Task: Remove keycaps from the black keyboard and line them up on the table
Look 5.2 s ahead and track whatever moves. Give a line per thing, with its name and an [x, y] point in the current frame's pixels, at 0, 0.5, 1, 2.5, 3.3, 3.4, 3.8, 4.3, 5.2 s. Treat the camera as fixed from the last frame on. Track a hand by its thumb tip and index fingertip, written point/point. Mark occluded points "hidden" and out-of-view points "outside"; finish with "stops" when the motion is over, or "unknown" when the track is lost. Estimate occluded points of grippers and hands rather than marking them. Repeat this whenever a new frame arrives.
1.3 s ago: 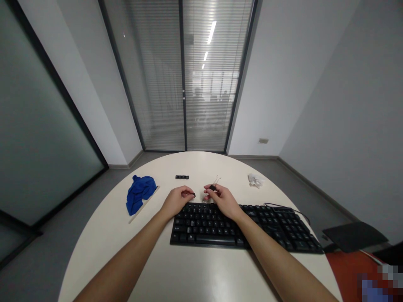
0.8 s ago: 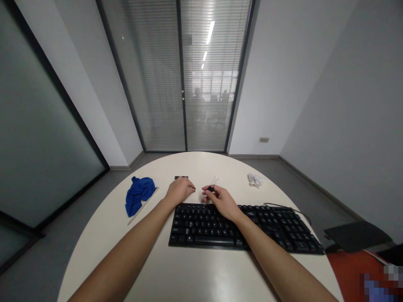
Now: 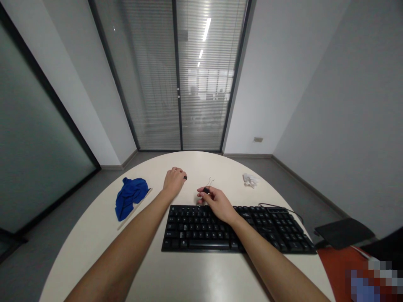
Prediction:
black keycap: hidden hidden hidden hidden [201, 205] [201, 203] [200, 202] [190, 205] hidden
left hand: [185, 179]/[186, 177] [188, 184]/[189, 181] [194, 206]/[194, 209] [189, 206]/[191, 209] [189, 206]/[191, 209] [189, 206]/[191, 209] [188, 207]/[190, 209] [193, 210]/[192, 204] [191, 210]/[193, 206]
right hand: [200, 193]/[198, 191] [203, 189]/[198, 192] [208, 190]/[206, 192] [201, 200]/[202, 204] [204, 192]/[204, 197] [205, 190]/[204, 194] [205, 190]/[202, 192] [199, 197]/[193, 196] [198, 196]/[193, 195]

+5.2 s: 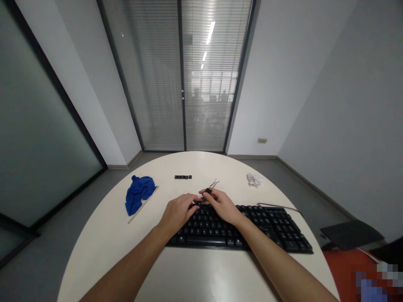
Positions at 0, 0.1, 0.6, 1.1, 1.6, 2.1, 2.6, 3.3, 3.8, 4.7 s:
black keycap: hidden hidden hidden [194, 200] [190, 194] [197, 187] [197, 177] stops
left hand: [197, 207]/[199, 203] [197, 207]/[200, 202] [197, 208]/[204, 203] [195, 203]/[198, 200] [190, 197]/[191, 193] [195, 188]/[197, 186] [195, 179]/[197, 178] [196, 177]/[196, 173] [196, 177]/[196, 176] [194, 177]/[196, 176]
right hand: [204, 193]/[198, 193] [204, 193]/[199, 193] [203, 195]/[198, 197] [206, 191]/[203, 194] [205, 192]/[204, 198] stops

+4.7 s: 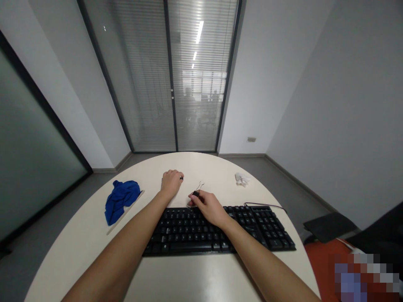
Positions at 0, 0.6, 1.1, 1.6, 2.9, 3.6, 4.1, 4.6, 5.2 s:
black keycap: hidden hidden hidden hidden hidden [186, 207] hidden hidden [177, 196]
left hand: [182, 179]/[184, 178] [183, 179]/[184, 175] [184, 200]/[184, 203] [180, 201]/[179, 208] [188, 211]/[188, 210] [188, 212]/[186, 208] [187, 212]/[190, 203] [188, 213]/[194, 209] [177, 199]/[178, 196]

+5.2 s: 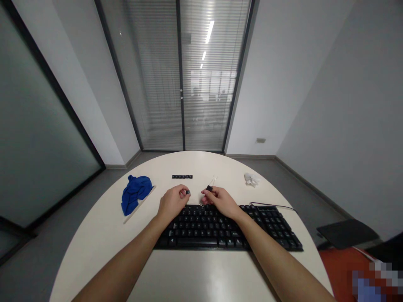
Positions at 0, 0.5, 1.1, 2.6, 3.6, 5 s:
black keyboard: [227, 227] [227, 227] [227, 227] [227, 227] [217, 225] [218, 226]
black keycap: [188, 192] [190, 191] [195, 184] [193, 176] stops
left hand: [188, 195]/[188, 192] [189, 194]/[191, 190] [196, 186]/[197, 186] [202, 200]/[200, 199] [187, 202]/[188, 206] [186, 203]/[186, 206]

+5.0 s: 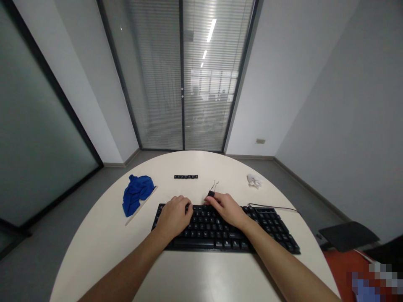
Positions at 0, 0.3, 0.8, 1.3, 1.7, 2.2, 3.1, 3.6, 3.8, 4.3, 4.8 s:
wire keycap puller: [211, 194] [213, 192] [214, 192] [212, 194] [210, 194] [212, 196] [222, 195] stops
black keycap: hidden hidden [202, 207] [200, 207] [199, 206] [198, 206] [194, 196] [203, 187] [205, 188] [205, 182] [204, 176]
left hand: [191, 204]/[190, 208] [191, 205]/[191, 208] [198, 209]/[196, 207] [200, 212]/[203, 207] [202, 213]/[206, 209] [199, 209]/[200, 207] [192, 199]/[193, 196] [202, 188]/[203, 186] [204, 189]/[203, 187] [205, 182]/[205, 181] [204, 178]/[204, 177]
right hand: [208, 197]/[206, 205] [208, 195]/[207, 203] [208, 195]/[204, 199] [206, 198]/[201, 200] [206, 198]/[201, 201] [206, 199]/[204, 195] [222, 191]/[221, 196] stops

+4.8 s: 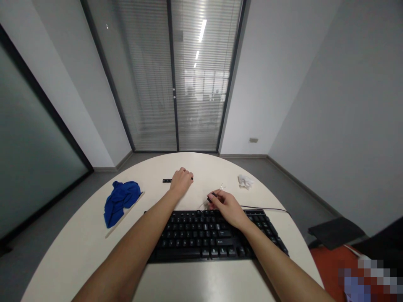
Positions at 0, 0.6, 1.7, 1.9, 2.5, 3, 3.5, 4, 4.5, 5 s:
left hand: [193, 180]/[193, 179] [190, 180]/[191, 179] [187, 181]/[189, 178] [186, 183]/[187, 174] [175, 187]/[176, 180] [177, 190]/[177, 187] [180, 188]/[181, 188] [181, 186]/[182, 186] [181, 185]/[181, 182] [184, 177]/[184, 178]

